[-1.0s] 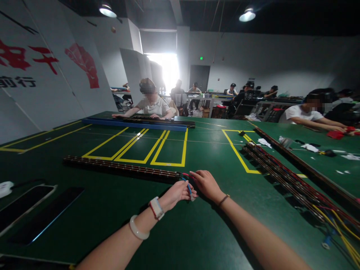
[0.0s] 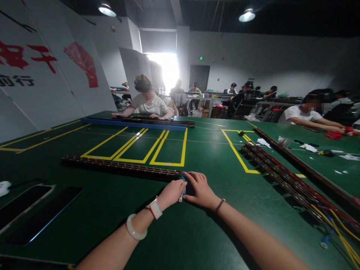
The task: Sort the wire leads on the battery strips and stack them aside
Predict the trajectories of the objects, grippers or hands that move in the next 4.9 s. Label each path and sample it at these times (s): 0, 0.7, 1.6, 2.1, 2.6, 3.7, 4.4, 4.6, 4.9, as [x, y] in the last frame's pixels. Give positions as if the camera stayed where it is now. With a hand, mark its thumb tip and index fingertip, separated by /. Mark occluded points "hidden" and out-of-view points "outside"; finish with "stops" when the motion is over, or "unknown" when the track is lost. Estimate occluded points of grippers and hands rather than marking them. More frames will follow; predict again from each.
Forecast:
left hand: [188, 183]/[186, 192] [187, 178]/[185, 188] [189, 177]/[191, 184] [187, 176]/[186, 187] [188, 178]/[188, 189] [188, 183]/[189, 189] [192, 184]/[187, 194] [192, 182]/[188, 194] [191, 180]/[191, 191]
right hand: [184, 197]/[184, 173] [186, 192]/[186, 174] [189, 185]/[185, 180] [188, 191]/[183, 184] [189, 189]/[185, 183] [196, 178]/[192, 171] [193, 181]/[190, 173] [187, 189]/[187, 174] [188, 186]/[187, 180]

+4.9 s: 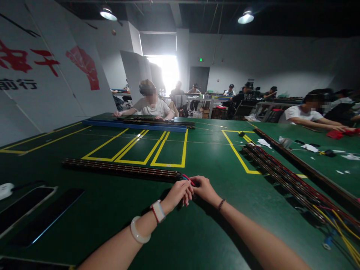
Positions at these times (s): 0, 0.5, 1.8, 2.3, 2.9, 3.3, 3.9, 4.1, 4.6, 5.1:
battery strip bundle with red and blue leads: [122, 170] [122, 169] [123, 169] [124, 169] [122, 170] [122, 169] [127, 161] [139, 154] [168, 144] [169, 142]
left hand: [192, 181]/[192, 192] [189, 179]/[190, 183] [191, 182]/[192, 190] [191, 185]/[191, 192] [193, 189]/[188, 197] [202, 208]/[196, 212] [201, 206]/[194, 213] [201, 206]/[194, 213] stops
right hand: [189, 187]/[188, 181] [189, 187]/[187, 183] [196, 177]/[198, 177] [197, 176]/[197, 173] [196, 177]/[194, 174] [175, 184]/[177, 173] [180, 163]/[183, 161] [189, 154]/[191, 151] [207, 146]/[209, 145] [206, 147]/[209, 144]

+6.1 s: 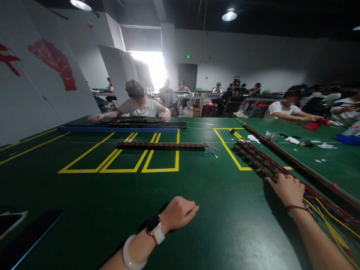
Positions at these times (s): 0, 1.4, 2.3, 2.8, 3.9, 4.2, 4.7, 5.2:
battery strip bundle with yellow leads: [265, 170] [158, 180] [145, 184] [141, 184] [137, 185] stops
left hand: [197, 209]/[192, 216] [203, 228]/[196, 230] [200, 203]/[199, 216] [191, 192]/[196, 196] [191, 191]/[193, 195] [191, 193]/[194, 197] [186, 189]/[187, 198] [192, 195]/[189, 203]
right hand: [268, 177]/[277, 177] [171, 182]/[173, 179] [192, 186]/[191, 184] [191, 188]/[192, 190] [192, 180]/[188, 180] [190, 183]/[185, 181] [190, 181]/[186, 179] [185, 191]/[181, 178]

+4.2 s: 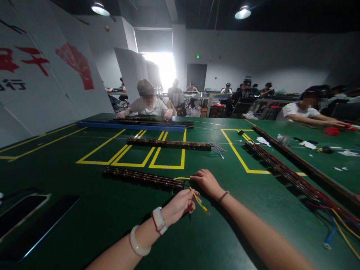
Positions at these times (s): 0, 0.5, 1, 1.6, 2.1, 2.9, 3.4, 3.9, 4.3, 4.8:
left hand: [195, 190]/[198, 195] [191, 186]/[191, 196] [196, 193]/[193, 201] [198, 190]/[197, 204] [191, 185]/[196, 187] [191, 183]/[194, 189] [192, 185]/[195, 189] [189, 183]/[193, 189] [188, 187]/[187, 196] [192, 196]/[190, 200]
right hand: [195, 182]/[190, 179] [195, 180]/[191, 177] [189, 188]/[186, 175] [192, 185]/[191, 182] [195, 184]/[193, 184] [195, 194]/[192, 190] [196, 183]/[190, 178] [195, 183]/[188, 179] [195, 180]/[190, 177] [188, 189]/[186, 176]

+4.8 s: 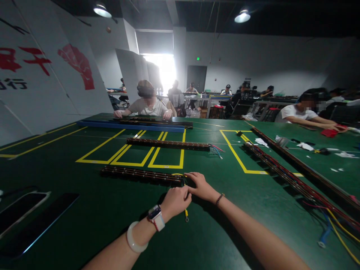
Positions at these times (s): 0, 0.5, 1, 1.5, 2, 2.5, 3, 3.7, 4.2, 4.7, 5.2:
left hand: [190, 194]/[188, 199] [194, 195]/[194, 200] [192, 196]/[189, 204] [192, 198]/[189, 205] [193, 189]/[190, 200] [191, 185]/[193, 188] [186, 181]/[188, 186] [189, 184]/[191, 190] [187, 183]/[190, 189] [190, 190]/[185, 196] [195, 193]/[187, 202]
right hand: [186, 188]/[184, 175] [189, 187]/[185, 175] [188, 187]/[184, 175] [187, 186]/[185, 176] [189, 184]/[190, 181] [191, 182]/[190, 183] [190, 188]/[187, 188] [194, 180]/[188, 176] [193, 179]/[188, 177] [193, 179]/[188, 178] [187, 190]/[182, 177]

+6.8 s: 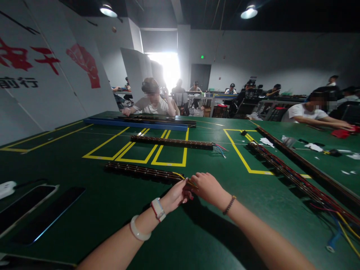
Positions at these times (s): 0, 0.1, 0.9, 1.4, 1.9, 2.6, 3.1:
left hand: [189, 178]/[192, 184] [189, 178]/[192, 183] [191, 182]/[194, 186] [190, 186]/[187, 191] [197, 192]/[191, 199] [199, 191]/[193, 200] [197, 187]/[195, 195]
right hand: [193, 187]/[192, 184] [194, 186]/[193, 185] [196, 180]/[190, 176] [196, 179]/[190, 175] [188, 184]/[186, 173] [193, 180]/[194, 179] [194, 181]/[191, 180]

